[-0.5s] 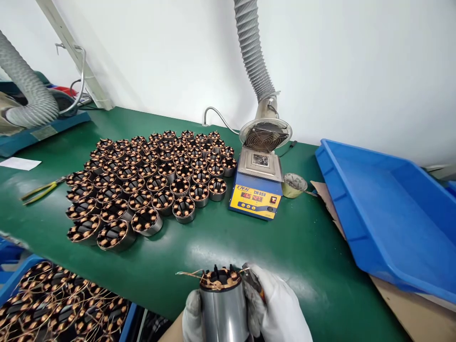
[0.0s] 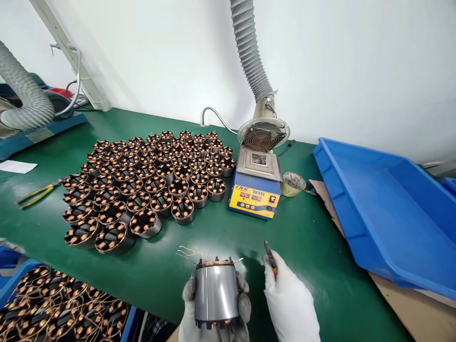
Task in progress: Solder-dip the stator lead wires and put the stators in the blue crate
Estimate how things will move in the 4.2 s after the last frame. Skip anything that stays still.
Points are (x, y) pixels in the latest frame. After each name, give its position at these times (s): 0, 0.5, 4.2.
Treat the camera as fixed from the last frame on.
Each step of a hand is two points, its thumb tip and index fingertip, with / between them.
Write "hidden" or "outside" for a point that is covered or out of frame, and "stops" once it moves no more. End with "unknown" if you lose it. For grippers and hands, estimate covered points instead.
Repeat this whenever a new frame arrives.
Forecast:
copper-wound stator: (217, 294) (220, 299) (216, 317)
red-handled cutting pliers: (272, 262) (251, 283) (250, 297)
left hand: (194, 273)/(241, 282) (191, 284)/(234, 274) outside/(230, 301)
right hand: (269, 264)/(263, 253) (251, 284)/(238, 263) (241, 297)/(236, 296)

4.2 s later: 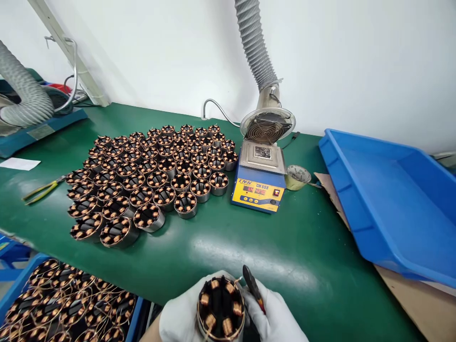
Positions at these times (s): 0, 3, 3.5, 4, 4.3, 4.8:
copper-wound stator: (185, 204) (185, 204) (185, 204) (185, 204) (185, 204) (212, 253)
red-handled cutting pliers: (255, 290) hidden (287, 253) (286, 255) (287, 254) (291, 262)

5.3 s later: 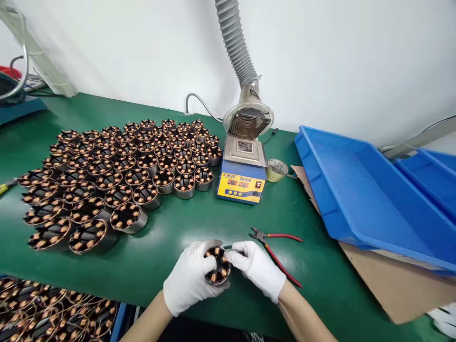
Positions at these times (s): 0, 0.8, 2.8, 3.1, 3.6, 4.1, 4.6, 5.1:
copper-wound stator: (217, 266) (219, 278) (224, 317) (229, 315) (225, 295) (235, 259) (237, 258) (239, 262)
red-handled cutting pliers: (271, 247) (267, 253) hidden (263, 283) (293, 241) (301, 242) stops
left hand: (222, 275)/(224, 259) (235, 299)/(232, 286) (209, 332)/(224, 304) (248, 333)/(243, 297) (231, 303)/(229, 300) (233, 285)/(232, 234) (219, 243)/(217, 221) (214, 217)/(214, 219)
right hand: (228, 246)/(243, 259) (265, 253)/(264, 250) unknown

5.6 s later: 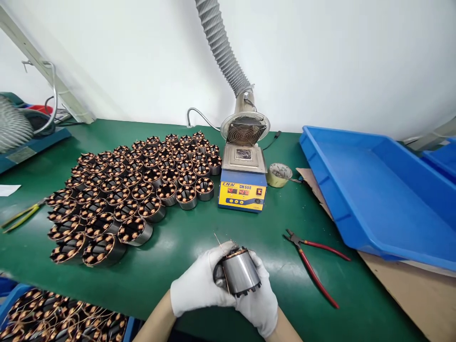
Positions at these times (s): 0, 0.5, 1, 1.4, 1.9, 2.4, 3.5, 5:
copper-wound stator: (239, 272) (237, 280) (226, 271) (221, 276) stops
left hand: (236, 306)/(238, 247) (206, 230)/(206, 233) (197, 232)/(200, 232) (206, 230)/(212, 232) (201, 226)/(204, 230) (218, 247)/(215, 247) (203, 234)/(204, 233) (208, 249)/(214, 232)
right hand: (248, 248)/(228, 253) (243, 254)/(216, 266) (212, 285)/(226, 247) (205, 286)/(229, 248) (207, 287)/(225, 251) (207, 284)/(232, 245) (208, 285)/(223, 252) (207, 286)/(224, 252)

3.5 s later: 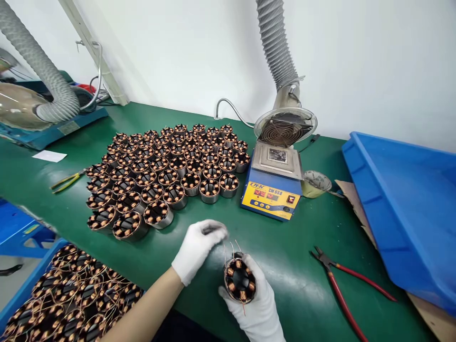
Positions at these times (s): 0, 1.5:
left hand: (227, 233)/(227, 232) (231, 249)/(236, 232)

